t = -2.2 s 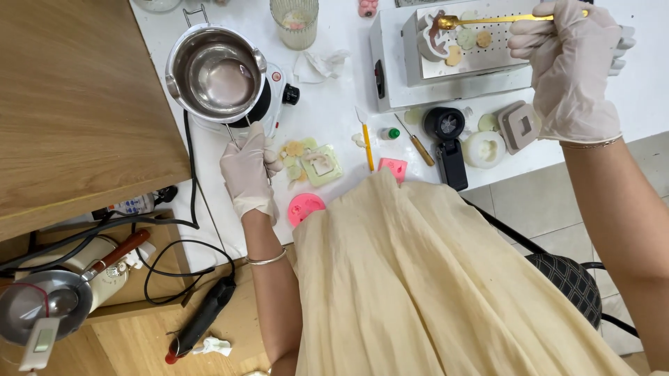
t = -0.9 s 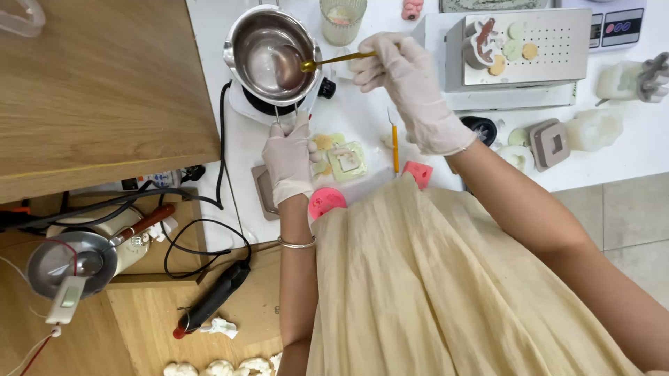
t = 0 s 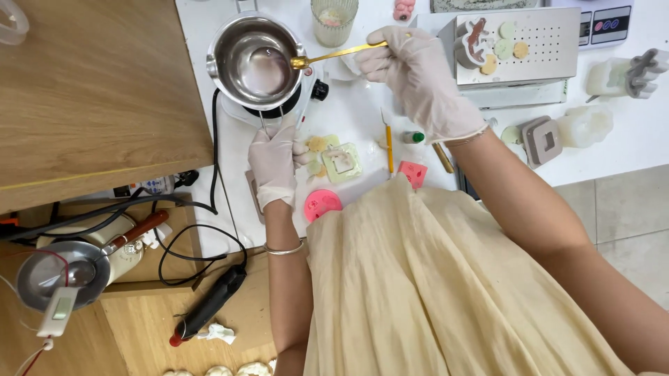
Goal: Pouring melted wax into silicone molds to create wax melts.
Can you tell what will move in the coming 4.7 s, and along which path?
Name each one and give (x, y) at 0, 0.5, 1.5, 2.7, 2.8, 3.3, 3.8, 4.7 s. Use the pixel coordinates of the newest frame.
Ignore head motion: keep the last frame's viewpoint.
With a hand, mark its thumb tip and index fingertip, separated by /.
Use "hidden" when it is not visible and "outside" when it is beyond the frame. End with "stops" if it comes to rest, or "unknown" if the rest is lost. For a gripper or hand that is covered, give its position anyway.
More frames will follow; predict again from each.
long gold spoon: (343, 52) (535, 20) (547, 31) (326, 60) (342, 54) (517, 27) (507, 30) (545, 40)
right hand: (389, 32)/(372, 43) (601, 5)/(574, 28) (605, 38)/(577, 42) (359, 38)/(348, 50) (382, 33)/(368, 43) (595, 15)/(565, 38) (603, 21)/(573, 53) (593, 47)/(572, 55)

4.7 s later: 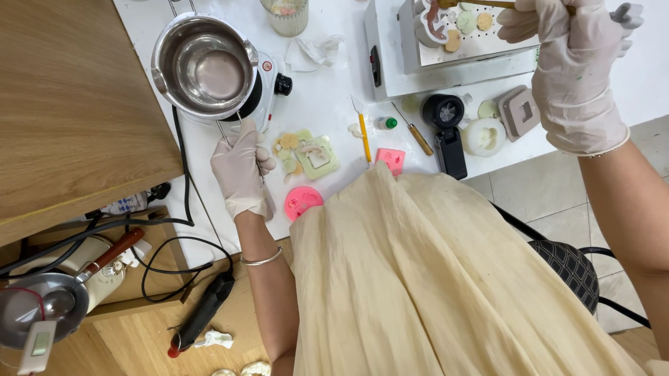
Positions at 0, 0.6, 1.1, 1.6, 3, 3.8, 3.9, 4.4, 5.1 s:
steel melting pot with wire handle: (204, 67) (207, 62) (218, 57) (206, 61) (204, 65) (211, 64) (215, 63) (215, 57) (204, 64)
long gold spoon: (500, 4) outside (270, 42) (301, 33) hidden (311, 42) (280, 48) (270, 55) outside
left hand: (249, 120)/(249, 140) (253, 118)/(256, 137) (262, 125)/(261, 137) (255, 119)/(255, 136) (252, 123)/(251, 139) (256, 121)/(257, 138) (257, 120)/(258, 137) (264, 124)/(261, 137) (252, 120)/(254, 136)
right hand: (550, 8)/(530, 18) outside/(448, 2) (292, 12)/(286, 27) (347, 5)/(331, 15) outside/(559, 6) (358, 23)/(344, 28) (313, 29)/(301, 33) (299, 26)/(293, 39) outside

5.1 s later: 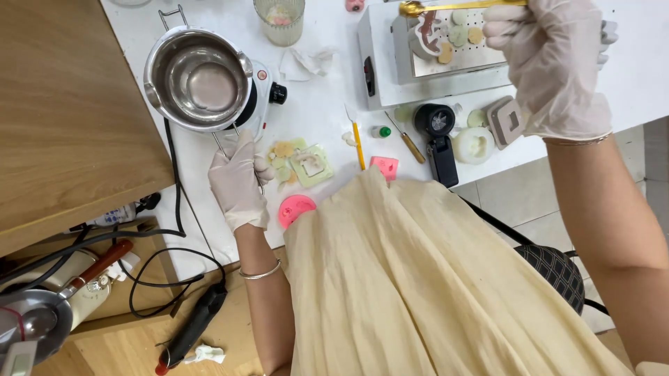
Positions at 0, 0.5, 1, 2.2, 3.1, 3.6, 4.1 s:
steel melting pot with wire handle: (199, 79) (197, 80) (196, 81) (202, 84) (187, 97) (189, 110) (191, 118)
long gold spoon: (470, 5) (491, 9) (504, 9) (252, 69) hidden hidden hidden
right hand: outside/(509, 1) outside/(531, 11) (569, 5)/(535, 13) (278, 34)/(273, 48) outside outside (530, 1)/(501, 14)

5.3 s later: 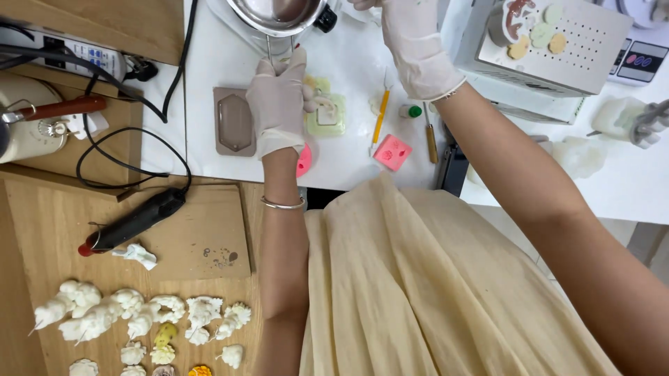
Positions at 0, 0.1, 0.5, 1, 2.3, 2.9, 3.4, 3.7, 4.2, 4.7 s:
steel melting pot with wire handle: (276, 6) (279, 4) (276, 1) outside (274, 6) stops
square pink silicone mold: (392, 153) (392, 153) (392, 153) (392, 153) (392, 153) (392, 153) (392, 153) (392, 153) (392, 153) (420, 146)
left hand: (301, 49)/(297, 69) (301, 48)/(298, 69) (303, 46)/(299, 66) (296, 51)/(293, 71) (283, 71)/(269, 75) (246, 130)/(233, 125) (261, 162)/(256, 159) (308, 165)/(300, 159) (338, 162)/(328, 153) (407, 156)/(419, 120)

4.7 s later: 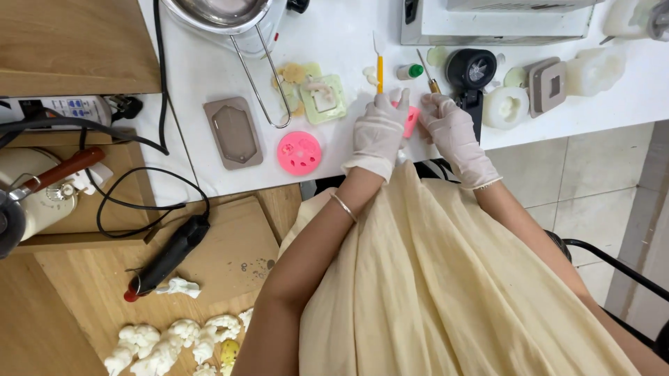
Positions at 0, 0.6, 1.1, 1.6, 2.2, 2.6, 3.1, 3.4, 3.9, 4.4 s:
steel melting pot with wire handle: (217, 6) (217, 6) (217, 6) (217, 6) (217, 6) (217, 6) outside outside outside outside
square pink silicone mold: (406, 119) (379, 125) (357, 146) (335, 130) (302, 137) (228, 161) (299, 106) (297, 99) (289, 96) (206, 97)
tiny white wax piece: hidden hidden hidden (350, 126) (342, 96) (337, 74) stops
left hand: (396, 131)/(400, 91) (400, 143)/(369, 113) (361, 141)/(345, 123) (337, 123)/(325, 120) (299, 125)/(290, 129) (216, 150)/(224, 140) (306, 88)/(301, 83) (306, 87)/(295, 81) (300, 82)/(291, 80) (202, 72)/(208, 73)
right hand: (420, 119)/(423, 103) (403, 134)/(400, 119) (382, 147)/(381, 131) (361, 127)/(359, 115) (338, 66)/(344, 62) outside outside outside outside outside

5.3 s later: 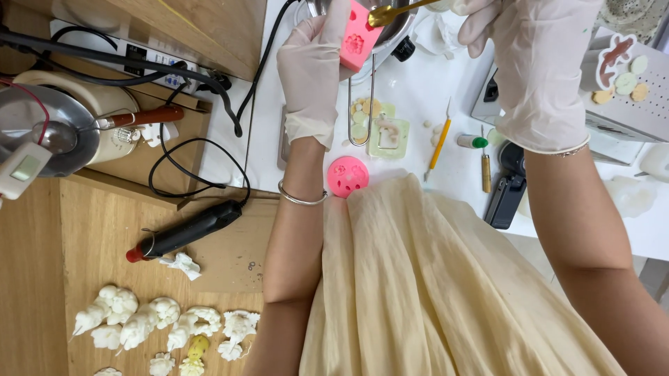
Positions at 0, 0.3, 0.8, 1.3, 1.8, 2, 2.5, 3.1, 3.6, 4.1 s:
steel melting pot with wire handle: (371, 23) (371, 23) (371, 23) (358, 12) (379, 17) (381, 17) (369, 16) stops
long gold spoon: (416, 6) (432, 9) (406, 5) (390, 3) (409, 6) (415, 8) (404, 12) (442, 3) (443, 4) (471, 3)
square pink silicone mold: (358, 35) (359, 36) (354, 49) (382, 114) (393, 119) (393, 118) (382, 117) (360, 58) (375, 38) (380, 36)
left hand: (339, 9)/(343, 19) (336, 32)/(337, 15) (335, 29)/(338, 34) (375, 92)/(374, 102) (392, 96)/(390, 98) (393, 95)/(389, 95) (376, 95)/(369, 97) (342, 29)/(346, 38) (353, 4)/(358, 16) (358, 4)/(361, 9)
right hand: outside/(490, 14) outside/(483, 14) outside outside/(422, 6) outside/(444, 0) outside outside/(447, 11) outside outside/(523, 23) (597, 4)/(546, 25)

